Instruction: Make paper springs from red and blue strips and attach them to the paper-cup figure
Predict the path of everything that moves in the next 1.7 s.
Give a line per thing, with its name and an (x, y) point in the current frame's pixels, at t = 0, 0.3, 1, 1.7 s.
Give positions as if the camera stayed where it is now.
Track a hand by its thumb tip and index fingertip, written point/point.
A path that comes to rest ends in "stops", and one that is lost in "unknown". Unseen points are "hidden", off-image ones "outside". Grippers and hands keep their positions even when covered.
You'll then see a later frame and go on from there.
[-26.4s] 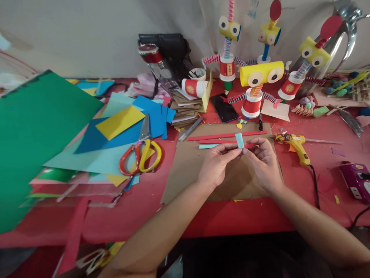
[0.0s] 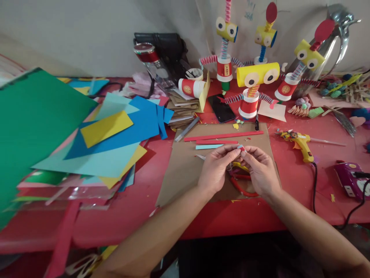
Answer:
red and light blue folded paper spring: (241, 148) (242, 148) (240, 155) (243, 159)
left hand: (243, 149)/(240, 147) (244, 151)/(241, 148) (244, 155)/(240, 150) (244, 159)/(244, 157)
right hand: (242, 152)/(243, 151) (243, 151)/(243, 151) (247, 149)/(245, 152) (245, 159)/(246, 163)

